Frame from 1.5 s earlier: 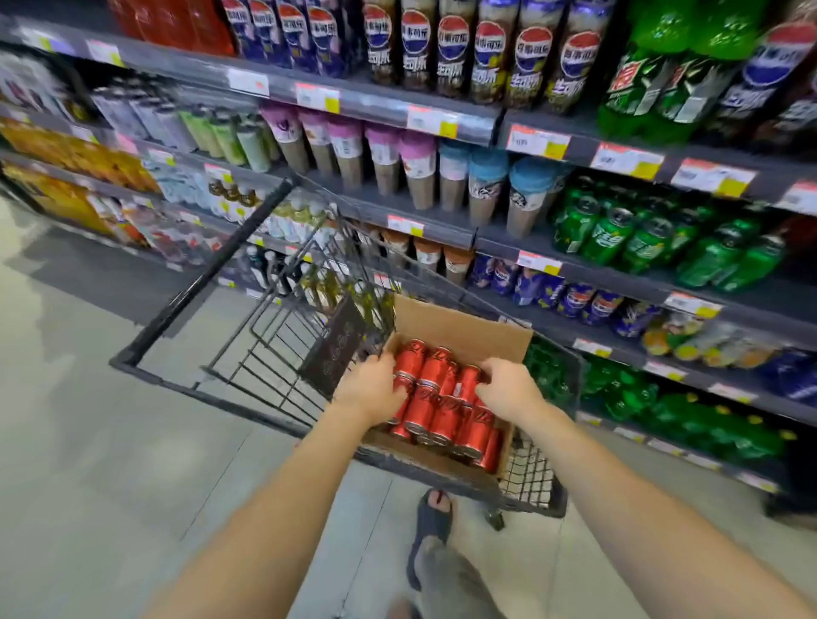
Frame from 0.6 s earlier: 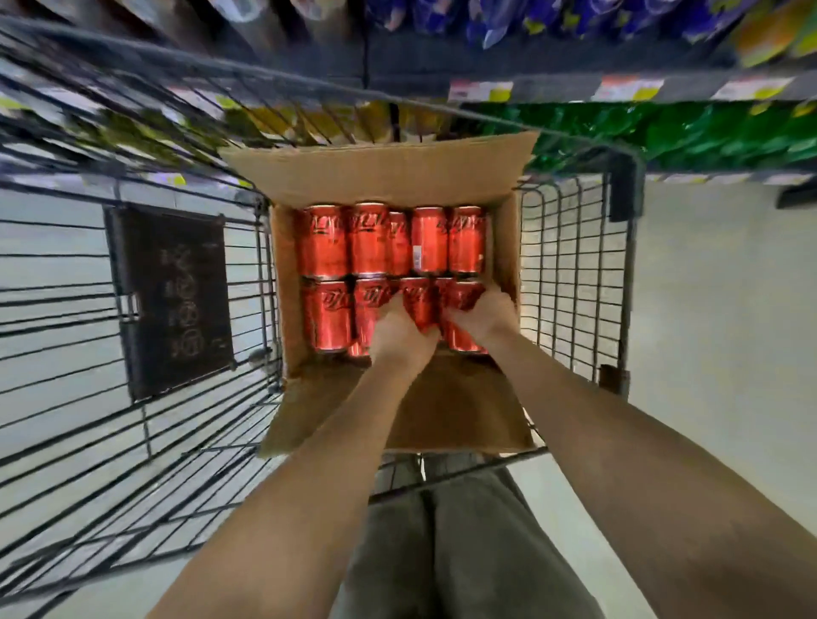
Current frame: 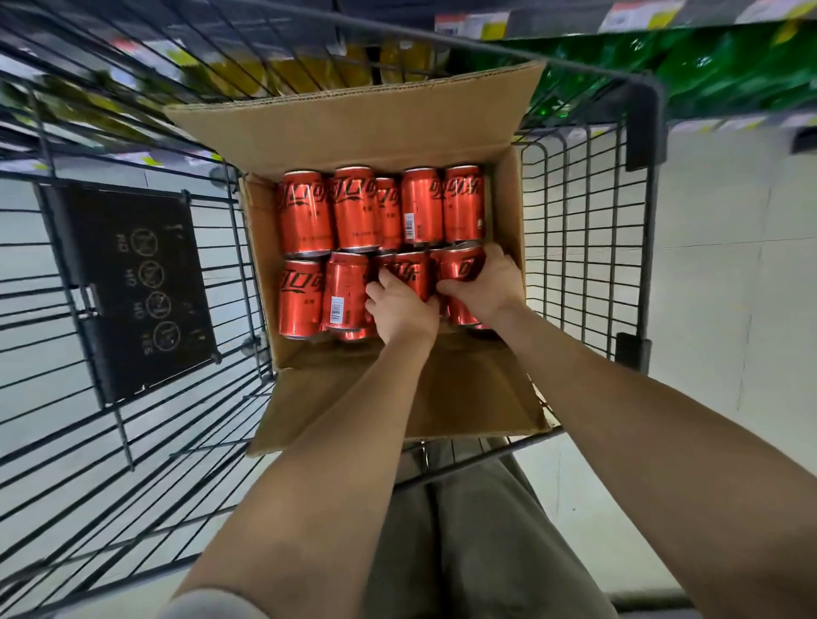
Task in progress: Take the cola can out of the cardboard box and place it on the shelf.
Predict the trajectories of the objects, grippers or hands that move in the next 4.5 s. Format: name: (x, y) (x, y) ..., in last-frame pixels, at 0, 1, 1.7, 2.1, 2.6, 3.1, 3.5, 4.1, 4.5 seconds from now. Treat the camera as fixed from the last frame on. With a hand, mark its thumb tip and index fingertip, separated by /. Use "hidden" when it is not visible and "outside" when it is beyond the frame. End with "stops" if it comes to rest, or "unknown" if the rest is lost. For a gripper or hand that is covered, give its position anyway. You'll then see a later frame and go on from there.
red cola can: (462, 285) (580, 292) hidden hidden hidden hidden hidden outside outside
red cola can: (406, 283) (395, 267) hidden hidden hidden hidden hidden outside outside
left hand: (435, 295)/(381, 272) (450, 347)/(351, 208) unknown
right hand: (439, 285)/(476, 254) (489, 357)/(631, 212) unknown

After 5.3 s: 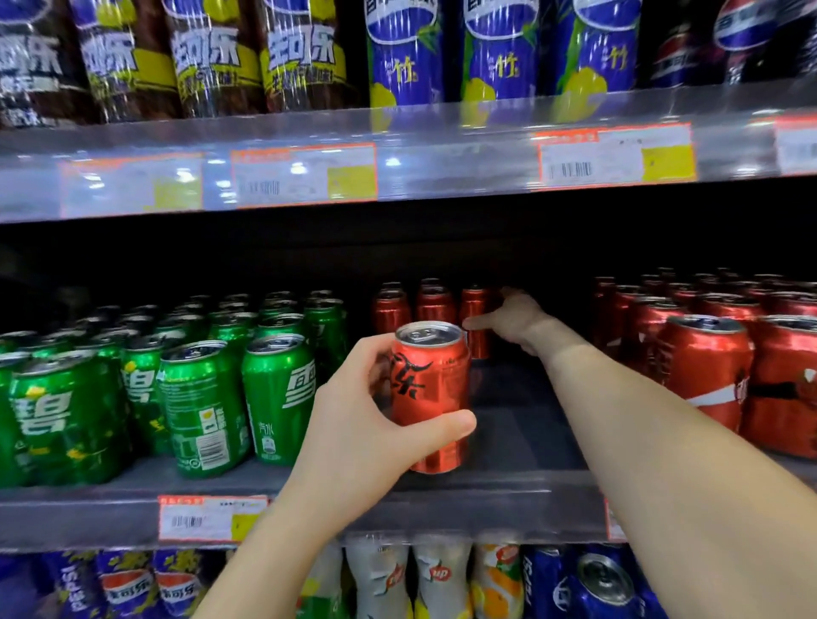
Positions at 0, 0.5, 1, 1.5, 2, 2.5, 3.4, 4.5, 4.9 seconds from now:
red cola can: (430, 396) (426, 398) (426, 398) (449, 366) (494, 346) (481, 329) (477, 323) (474, 315) (474, 315)
left hand: (469, 427)/(425, 346) (464, 431)/(421, 351) (464, 423)/(417, 349) (492, 379)/(434, 318) (448, 374)/(416, 317) (448, 363)/(432, 311) (445, 366)/(433, 311) (454, 404)/(432, 360) (320, 358)/(331, 288)
right hand: (458, 326)/(482, 299) (457, 317)/(477, 296) (455, 309)/(480, 297) (450, 339)/(434, 344) (481, 351)/(498, 311) (465, 331)/(491, 304) (464, 326)/(485, 300) (496, 408)/(489, 358) (509, 320)/(485, 262)

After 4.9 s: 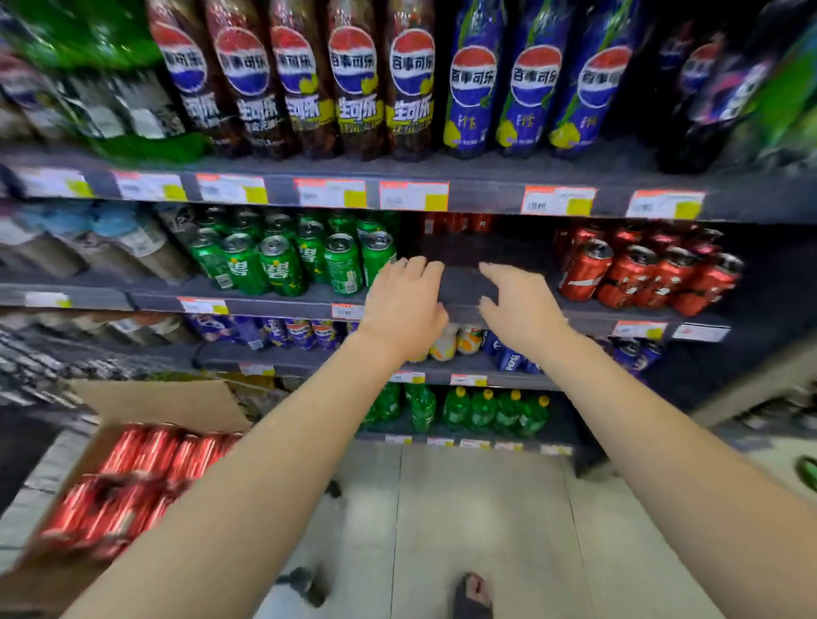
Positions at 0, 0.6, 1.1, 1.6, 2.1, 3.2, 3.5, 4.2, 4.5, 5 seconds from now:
red cola can: (153, 453) (153, 453) (153, 453) (153, 453) (153, 453) (148, 450) (120, 439) (1, 354) (98, 444) (380, 418)
red cola can: (124, 452) (124, 452) (124, 452) (124, 452) (124, 452) (122, 448) (85, 433) outside outside (208, 392)
left hand: (435, 303)/(431, 269) (232, 543)/(213, 458) outside outside outside (139, 449)/(123, 441) (98, 439)/(94, 418) outside/(10, 279) (24, 396)/(47, 284) (256, 420)/(230, 314)
right hand: (485, 296)/(485, 261) (338, 554)/(330, 536) outside outside (27, 463)/(65, 442) (131, 443)/(164, 443) (103, 440)/(145, 425) outside/(82, 315) (60, 441)/(177, 376) (336, 418)/(433, 346)

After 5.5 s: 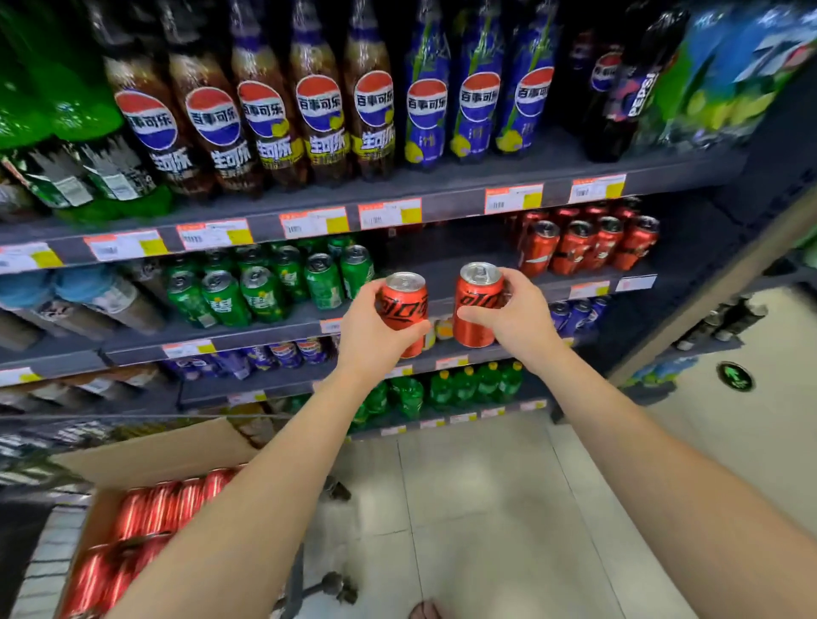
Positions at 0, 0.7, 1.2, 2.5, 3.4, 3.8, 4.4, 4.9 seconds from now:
red cola can: (479, 304) (479, 251) (464, 233) (462, 191) (468, 195) (468, 195) hidden hidden
red cola can: (403, 314) (430, 266) (424, 265) (426, 248) (466, 228) (467, 213) stops
left hand: (429, 322)/(389, 280) (449, 269)/(415, 248) (445, 268)/(413, 245) (444, 252)/(414, 225) (453, 243)/(425, 211) (434, 247)/(422, 218) (430, 248)/(416, 220) (445, 258)/(431, 234)
right hand: (460, 312)/(483, 276) (464, 253)/(477, 229) (447, 232)/(465, 212) (452, 193)/(469, 177) (454, 231)/(467, 207) (456, 215)/(478, 191) (458, 204)/(475, 188) (466, 238)/(459, 217)

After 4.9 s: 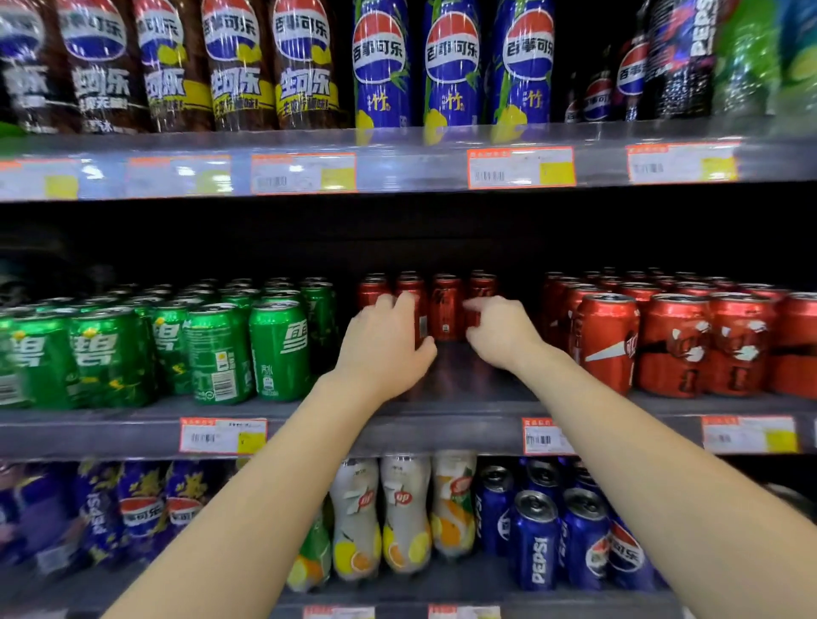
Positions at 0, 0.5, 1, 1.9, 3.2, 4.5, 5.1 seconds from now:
left hand: (433, 336)/(412, 302) (424, 343)/(407, 321) (244, 207)/(259, 204) unknown
right hand: (476, 329)/(466, 304) (469, 343)/(462, 341) (362, 210)/(370, 209) unknown

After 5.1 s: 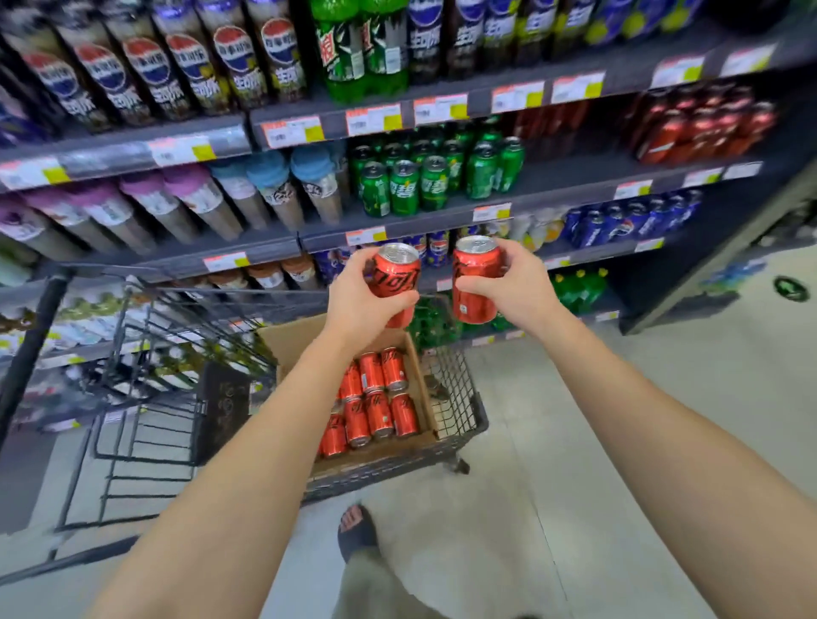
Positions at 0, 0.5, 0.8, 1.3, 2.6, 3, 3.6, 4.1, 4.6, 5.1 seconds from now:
red cola can: (476, 279) (751, 211) (709, 180) (651, 155) (568, 167) (543, 148) (540, 142) (576, 173) stops
red cola can: (396, 285) (601, 218) (605, 195) (580, 177) (549, 205) (538, 200) (545, 201) (555, 190) (574, 155) (555, 137)
left hand: (415, 297)/(384, 255) (635, 227)/(587, 178) (632, 198)/(595, 160) (598, 183)/(571, 152) (563, 203)/(547, 186) (552, 198)/(535, 180) (557, 199)/(544, 181) (571, 186)/(554, 169) (578, 176)/(556, 143) (561, 177)/(552, 152)
right hand: (457, 284)/(484, 245) (703, 219)/(731, 168) (677, 193)/(694, 151) (628, 170)/(635, 140) (546, 159)/(554, 135) (526, 146)/(529, 115) (521, 132)/(535, 113) (573, 144)/(554, 155) (572, 157)/(575, 141) (551, 141)/(558, 115)

